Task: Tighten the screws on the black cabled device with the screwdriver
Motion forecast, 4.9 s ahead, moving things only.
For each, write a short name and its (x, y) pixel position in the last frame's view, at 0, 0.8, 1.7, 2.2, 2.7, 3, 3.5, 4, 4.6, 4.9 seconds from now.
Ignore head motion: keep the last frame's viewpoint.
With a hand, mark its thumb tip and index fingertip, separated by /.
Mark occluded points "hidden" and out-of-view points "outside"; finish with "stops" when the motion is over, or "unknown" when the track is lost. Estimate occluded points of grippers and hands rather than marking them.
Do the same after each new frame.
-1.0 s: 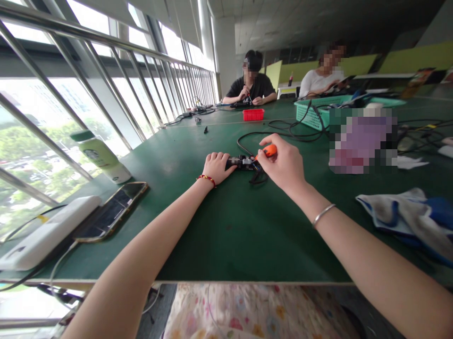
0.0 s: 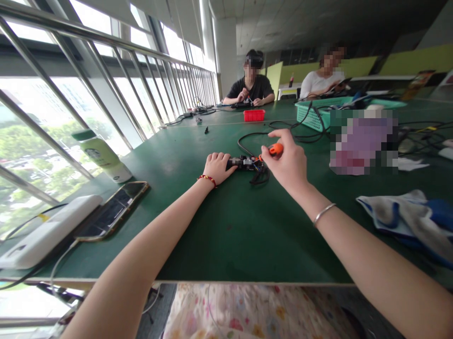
orange-handled screwdriver: (272, 152) (271, 151) (269, 156) (266, 155) (265, 159) (264, 160) (269, 156) (271, 153) (267, 145) (273, 148)
right hand: (264, 150)/(267, 141) (263, 150)/(266, 141) (260, 153)/(262, 147) (258, 155)/(260, 148) (255, 157)/(257, 153) (254, 158)/(255, 155) (258, 151)/(262, 152) (265, 152)/(268, 141) (257, 141)/(260, 146) (266, 148)/(267, 139)

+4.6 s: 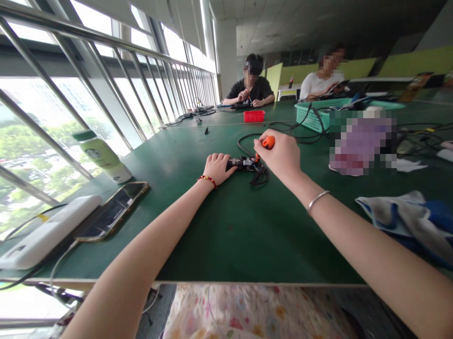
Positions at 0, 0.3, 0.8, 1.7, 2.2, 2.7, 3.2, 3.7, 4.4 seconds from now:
orange-handled screwdriver: (266, 146) (272, 149) (278, 151) (278, 153) (277, 153) (276, 154) stops
right hand: (256, 142)/(260, 147) (265, 149)/(266, 140) (276, 143)/(279, 149) (273, 150)/(277, 140) (271, 150)/(275, 145) (272, 153)/(273, 142) (272, 155)/(273, 140) (270, 152)/(270, 148) (269, 157)/(269, 142)

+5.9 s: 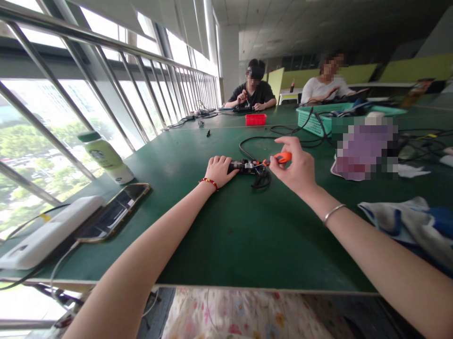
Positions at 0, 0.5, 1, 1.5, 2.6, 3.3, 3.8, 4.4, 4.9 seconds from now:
orange-handled screwdriver: (277, 159) (277, 161) (277, 161) (277, 160) (274, 166) (256, 185) (252, 185) (252, 183) (271, 157)
black cabled device: (237, 166) (237, 166) (237, 166) (237, 166) (237, 167) (227, 168) (173, 160) (166, 161) (222, 161)
right hand: (273, 160)/(274, 147) (271, 160)/(273, 149) (272, 160)/(273, 148) (271, 161)/(273, 147) (266, 166)/(266, 166) (253, 192)/(250, 186) (251, 191)/(246, 187) (249, 190)/(245, 185) (269, 164)/(263, 157)

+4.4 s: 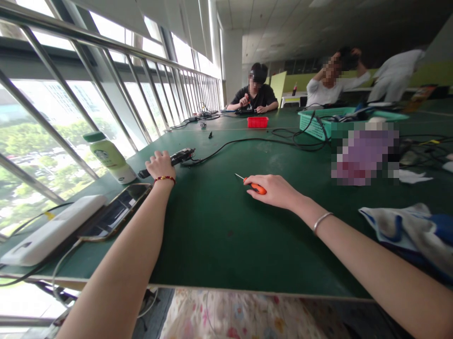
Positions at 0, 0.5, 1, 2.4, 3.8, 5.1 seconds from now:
orange-handled screwdriver: (253, 186) (272, 161) (271, 165) (277, 162) (267, 173) (267, 173)
black cabled device: (168, 162) (224, 163) (241, 170) (247, 171) stops
left hand: (169, 163)/(168, 156) (227, 168)/(225, 161) (234, 163)/(236, 160) (259, 185)/(263, 188) (246, 167)/(248, 161) (250, 168)/(252, 165)
right hand: (250, 193)/(246, 188) (271, 168)/(265, 160) (272, 174)/(264, 166) (277, 171)/(270, 160) (265, 181)/(259, 170) (264, 180)/(260, 171)

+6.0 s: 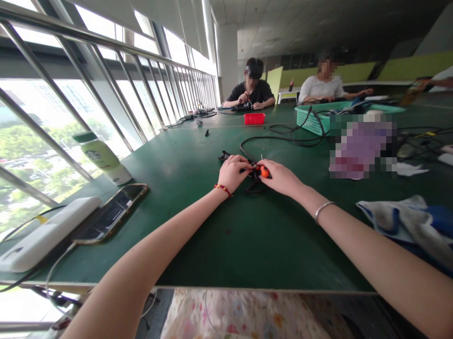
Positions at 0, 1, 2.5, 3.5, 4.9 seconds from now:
orange-handled screwdriver: (264, 169) (264, 170) (277, 154) (277, 154) (273, 156)
left hand: (250, 170)/(253, 170) (248, 171)/(254, 171) (244, 174)/(243, 161) stops
right hand: (262, 178)/(256, 168) (262, 178)/(256, 168) (268, 153)/(271, 157) (271, 155)/(271, 146) (268, 158)/(267, 144)

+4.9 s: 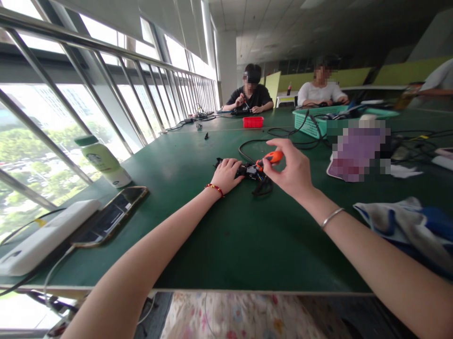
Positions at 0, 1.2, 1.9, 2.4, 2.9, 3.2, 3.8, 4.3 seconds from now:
right hand: (266, 161)/(266, 147) (268, 162)/(266, 143) (263, 164)/(262, 155) (261, 164)/(261, 158) (261, 165)/(260, 159) (265, 166)/(260, 150) (260, 165)/(260, 155) (260, 166)/(260, 159)

